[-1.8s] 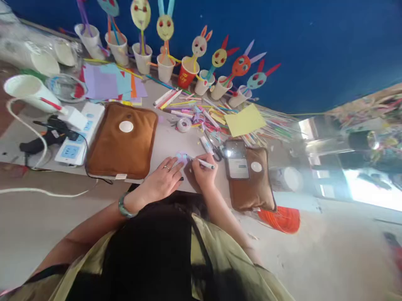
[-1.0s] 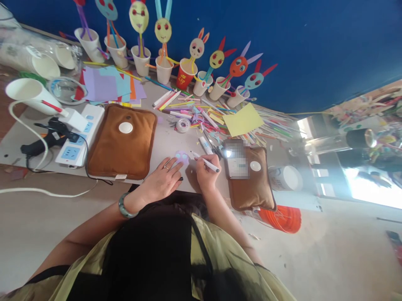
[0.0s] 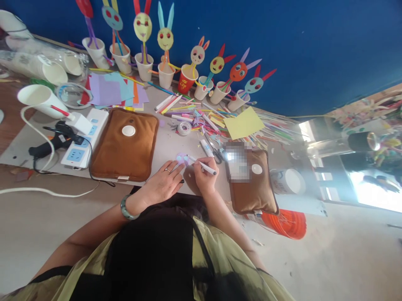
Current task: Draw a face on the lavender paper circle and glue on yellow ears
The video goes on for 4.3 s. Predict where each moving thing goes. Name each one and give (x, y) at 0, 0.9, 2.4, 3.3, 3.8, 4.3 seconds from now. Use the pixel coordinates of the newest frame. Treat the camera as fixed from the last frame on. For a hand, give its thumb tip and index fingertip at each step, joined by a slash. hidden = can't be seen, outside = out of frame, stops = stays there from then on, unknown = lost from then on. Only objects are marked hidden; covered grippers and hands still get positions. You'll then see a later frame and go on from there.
white marker pen: (202, 166) (201, 174) (197, 170) stops
right hand: (197, 161)/(197, 163) (192, 170)/(195, 169) (190, 167)/(190, 167) stops

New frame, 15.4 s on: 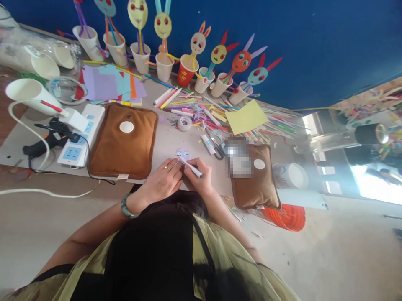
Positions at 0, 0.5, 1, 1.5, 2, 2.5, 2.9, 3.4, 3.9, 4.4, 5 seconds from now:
white marker pen: (192, 168) (201, 168) stops
right hand: (186, 165)/(186, 166) (196, 164)/(197, 166) stops

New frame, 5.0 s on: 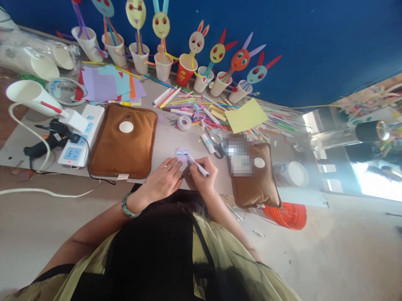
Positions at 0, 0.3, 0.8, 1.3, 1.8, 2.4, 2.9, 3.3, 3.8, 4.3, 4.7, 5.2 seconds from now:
right hand: (194, 163)/(195, 166) (189, 165)/(190, 166) (186, 165)/(186, 166) (188, 164)/(189, 165) (186, 165)/(186, 166) (186, 165)/(186, 165) (186, 165)/(186, 165) (189, 164)/(190, 165) (194, 162)/(195, 166) (194, 162)/(196, 166) (201, 162)/(202, 164) (197, 168)/(198, 168)

